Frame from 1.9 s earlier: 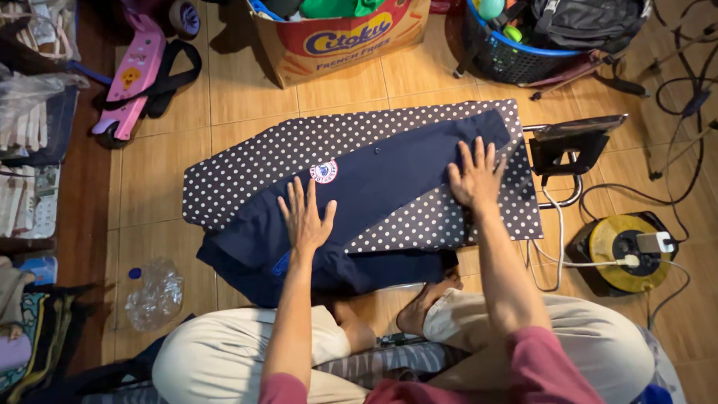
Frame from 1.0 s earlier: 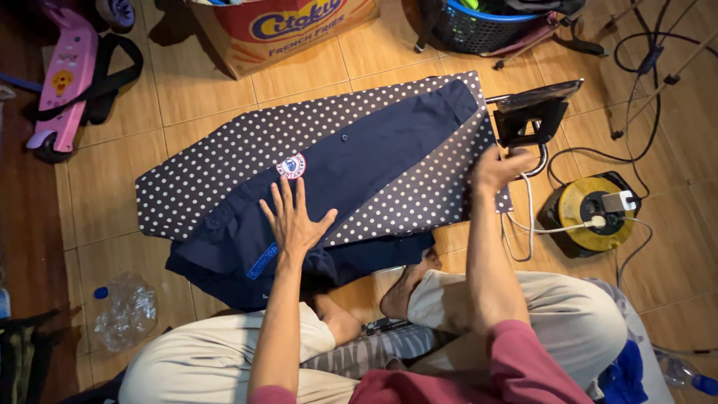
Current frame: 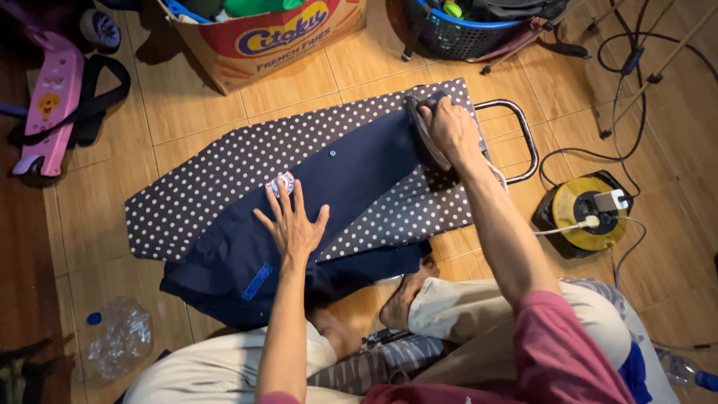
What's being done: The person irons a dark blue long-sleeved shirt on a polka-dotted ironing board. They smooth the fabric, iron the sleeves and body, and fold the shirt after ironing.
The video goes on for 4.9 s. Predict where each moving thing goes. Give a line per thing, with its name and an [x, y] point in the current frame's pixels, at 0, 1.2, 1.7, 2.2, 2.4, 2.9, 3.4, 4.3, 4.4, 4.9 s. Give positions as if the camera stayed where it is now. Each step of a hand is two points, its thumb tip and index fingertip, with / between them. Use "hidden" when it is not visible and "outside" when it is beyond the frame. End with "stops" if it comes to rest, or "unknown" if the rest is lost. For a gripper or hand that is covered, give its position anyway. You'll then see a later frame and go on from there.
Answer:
black clothes iron: [433, 132] [478, 142] [467, 138] [412, 145] [419, 155] [414, 157] [412, 158] [396, 156] [397, 164] [414, 155]
left hand: [326, 208]/[295, 180] [324, 206]/[296, 179] [324, 208]/[295, 181] [325, 210]/[296, 183] [325, 211]/[296, 182] [322, 210]/[293, 183] [292, 210]/[263, 191] stops
right hand: [423, 108]/[444, 113] [472, 109]/[493, 112] [463, 107]/[483, 113] [401, 112]/[423, 115] [410, 126]/[432, 129] [405, 126]/[427, 128] [404, 124]/[426, 128] [385, 123]/[407, 127] [389, 134]/[411, 137] [406, 125]/[429, 131]

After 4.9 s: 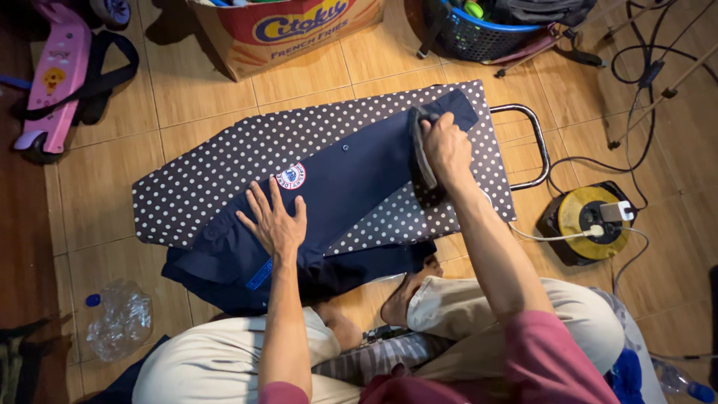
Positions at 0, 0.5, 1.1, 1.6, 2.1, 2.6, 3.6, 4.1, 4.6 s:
black clothes iron: [429, 150] [437, 156] [435, 173] [374, 171] [375, 173] [385, 169] [412, 150] [428, 152] [441, 168]
right hand: [422, 121]/[444, 128] [434, 125]/[454, 132] [432, 142]/[454, 147] [360, 139]/[382, 141] [363, 146]/[385, 147] [373, 139]/[396, 140] [404, 116]/[425, 121] [424, 119]/[446, 124] [442, 136]/[463, 143]

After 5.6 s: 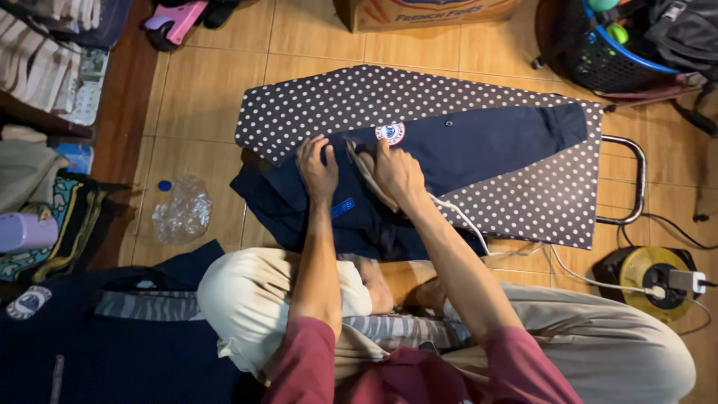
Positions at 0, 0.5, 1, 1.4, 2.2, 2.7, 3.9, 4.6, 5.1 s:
black clothes iron: [376, 176] [384, 182] [368, 168] [387, 167] [398, 155] [404, 155] [472, 182] [511, 178] [421, 197]
left hand: [329, 147]/[325, 140] [326, 143]/[323, 137] [325, 144]/[322, 138] [338, 144]/[322, 135] [345, 148]/[324, 131] [355, 153]/[346, 127] [383, 162]/[370, 134] [383, 162]/[371, 135] [367, 154]/[359, 133]
right hand: [363, 155]/[384, 145] [374, 167]/[397, 164] [357, 151]/[378, 148] [377, 150]/[401, 148] [388, 131]/[412, 136] [397, 128]/[420, 134] [475, 155]/[497, 163] [518, 149]/[536, 161] [415, 184]/[437, 181]

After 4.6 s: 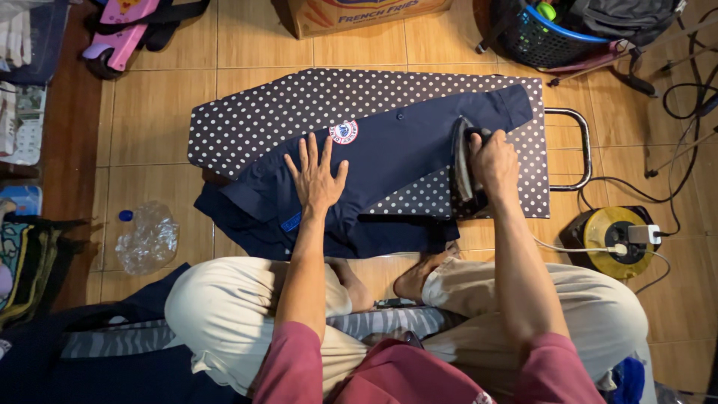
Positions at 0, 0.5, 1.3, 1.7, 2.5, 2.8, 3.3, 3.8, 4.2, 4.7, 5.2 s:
black clothes iron: [470, 164] [384, 195] [357, 192] [394, 183] [384, 161] [370, 142] [373, 148] [425, 158] [426, 129] [479, 128] [497, 122]
left hand: [344, 163]/[328, 137] [327, 157]/[317, 137] [312, 153]/[313, 137] [333, 160]/[317, 140] stops
right hand: [472, 135]/[492, 145] [377, 182]/[398, 176] [345, 185]/[369, 179] [387, 172]/[411, 169] [373, 138]/[398, 137] [360, 115]/[382, 115] [364, 121]/[386, 123] [422, 132]/[445, 138] [422, 99]/[444, 104] [481, 93]/[503, 100] [499, 90]/[521, 97]

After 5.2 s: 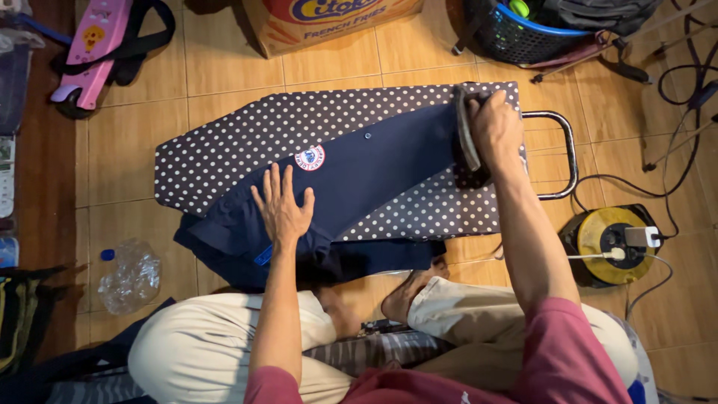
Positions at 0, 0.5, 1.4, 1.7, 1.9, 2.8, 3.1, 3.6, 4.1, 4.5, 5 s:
black clothes iron: [472, 135] [532, 168] [568, 136] [572, 133] [566, 128] stops
dark blue long-sleeved shirt: [319, 202] [319, 202] [319, 202] [319, 202] [319, 202] [333, 215] [343, 230] [337, 242] [368, 228] [397, 216] [413, 233]
left hand: [310, 190]/[287, 166] [310, 189]/[288, 166] [307, 191]/[286, 167] [310, 188]/[287, 165] [312, 188]/[292, 166] [242, 213]/[236, 205] [268, 210]/[262, 205] [308, 214]/[301, 200] [318, 205]/[322, 196] [334, 224]/[330, 210] [371, 236]/[366, 201]
right hand: [471, 101]/[495, 106] [540, 129]/[561, 136] [554, 151]/[561, 148] [560, 150]/[572, 145] [555, 145]/[573, 158] [387, 200]/[392, 195] [391, 219]/[399, 219] [338, 232]/[330, 191] [427, 195]/[428, 180] [471, 167]/[480, 155] [384, 217]/[390, 200]

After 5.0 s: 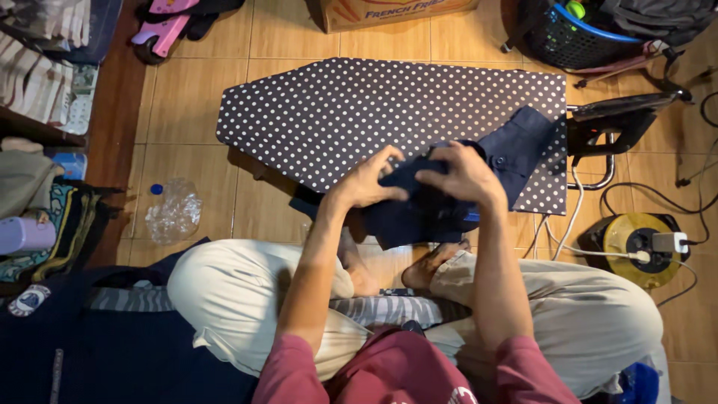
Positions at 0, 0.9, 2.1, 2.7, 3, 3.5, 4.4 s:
black clothes iron: [615, 123] [615, 123] [615, 123] [615, 123] [615, 123] [615, 123] [618, 95]
dark blue long-sleeved shirt: [443, 196] [417, 215] [426, 159] [425, 165] [423, 165] [415, 165] [415, 165]
left hand: [401, 196]/[400, 163] [346, 181]/[337, 167] [310, 106]/[304, 90] [349, 125]/[329, 93] [345, 122]/[326, 92] [433, 152]/[424, 116] [433, 151]/[433, 118]
right hand: [417, 177]/[425, 163] [478, 207]/[484, 204] [498, 120]/[505, 114] [462, 150]/[483, 133] [462, 153]/[484, 132] [486, 162]/[492, 146] [628, 108]/[637, 108]

